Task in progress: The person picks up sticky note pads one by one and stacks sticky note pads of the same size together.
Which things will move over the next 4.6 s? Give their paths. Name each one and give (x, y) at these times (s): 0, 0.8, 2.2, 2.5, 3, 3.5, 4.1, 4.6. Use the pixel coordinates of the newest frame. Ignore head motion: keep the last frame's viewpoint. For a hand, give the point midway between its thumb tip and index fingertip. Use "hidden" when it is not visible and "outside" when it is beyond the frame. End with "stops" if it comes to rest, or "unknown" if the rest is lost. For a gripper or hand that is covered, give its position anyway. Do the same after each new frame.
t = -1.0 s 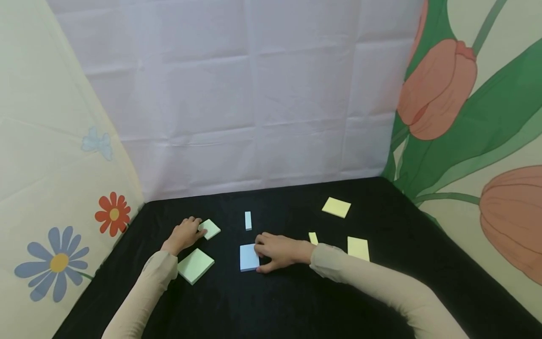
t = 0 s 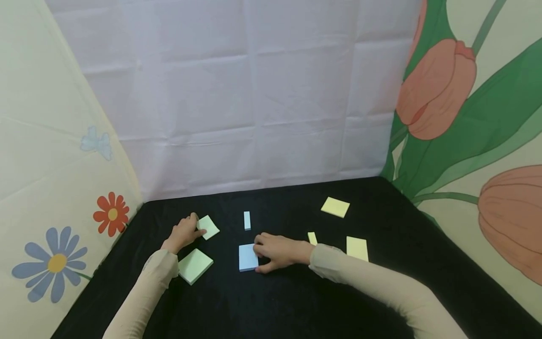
left hand: (212, 228) (215, 224) (214, 219) (213, 220) (214, 220) (216, 220) stops

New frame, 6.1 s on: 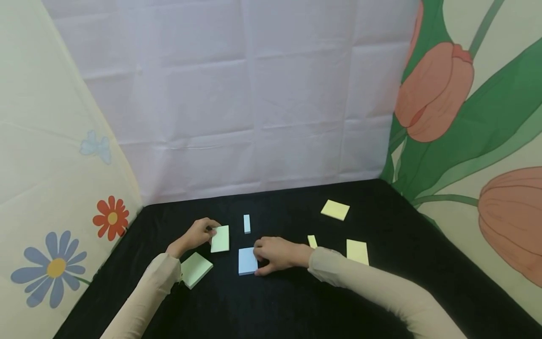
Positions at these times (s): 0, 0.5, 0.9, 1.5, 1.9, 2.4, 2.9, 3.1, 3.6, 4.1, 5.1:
medium blue sticky note pad: (247, 261) (248, 261) (248, 261) (247, 261) (247, 261) (248, 262) (248, 266) (249, 267) (248, 270) stops
medium green sticky note pad: (220, 239) (223, 240) (227, 242) (231, 245) (234, 247) (239, 247) (242, 251) (244, 252) (245, 255) stops
left hand: (229, 231) (233, 232) (237, 234) (241, 238) (244, 240) (250, 241) (253, 244) (254, 245) (255, 249) stops

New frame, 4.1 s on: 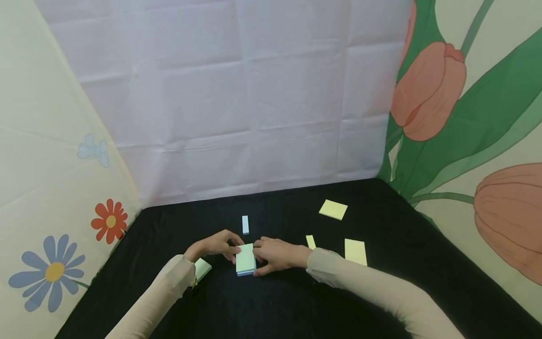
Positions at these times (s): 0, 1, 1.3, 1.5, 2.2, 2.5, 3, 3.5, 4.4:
left hand: (254, 251) (255, 253) (255, 253) (255, 252) (256, 248) (256, 245) (252, 239) stops

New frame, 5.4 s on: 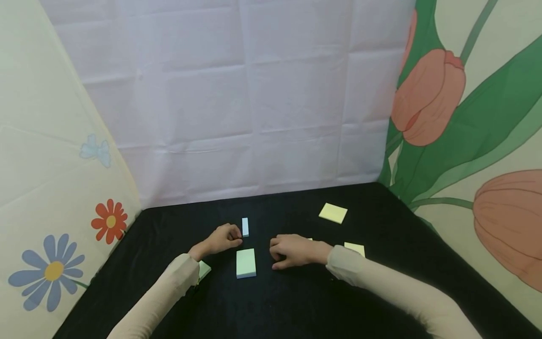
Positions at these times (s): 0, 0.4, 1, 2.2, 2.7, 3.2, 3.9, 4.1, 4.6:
left hand: (251, 240) (252, 240) (252, 239) (253, 237) (253, 237) (253, 236) (254, 233) stops
right hand: (288, 266) (293, 266) (298, 266) (305, 265) (309, 263) (312, 263) (317, 261) stops

